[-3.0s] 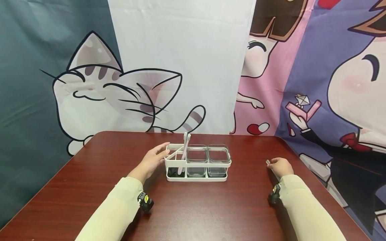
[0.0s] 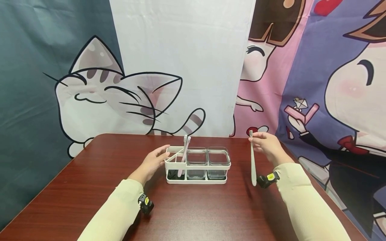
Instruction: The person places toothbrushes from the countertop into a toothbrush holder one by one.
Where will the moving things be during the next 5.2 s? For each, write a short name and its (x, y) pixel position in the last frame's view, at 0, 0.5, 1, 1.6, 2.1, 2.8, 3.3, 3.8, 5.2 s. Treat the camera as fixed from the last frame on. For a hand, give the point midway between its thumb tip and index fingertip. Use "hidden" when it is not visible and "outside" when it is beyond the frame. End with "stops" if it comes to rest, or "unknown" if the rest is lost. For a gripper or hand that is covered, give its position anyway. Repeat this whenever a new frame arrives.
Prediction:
pale green toothbrush: (253, 159) (245, 149) (234, 142) (218, 137) (205, 136) (195, 142) (190, 146) (187, 151) (184, 158)
right hand: (250, 138) (249, 128) (246, 125) (233, 122) (219, 122) (205, 129) (196, 134) (190, 139) (187, 147)

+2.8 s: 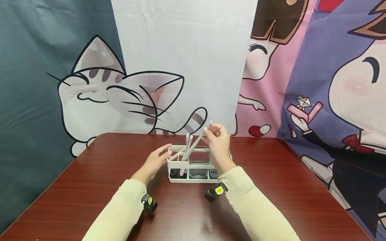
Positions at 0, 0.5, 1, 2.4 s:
pale green toothbrush: (197, 141) (192, 146) (189, 150) (186, 157)
right hand: (207, 128) (198, 133) (192, 138) (189, 147)

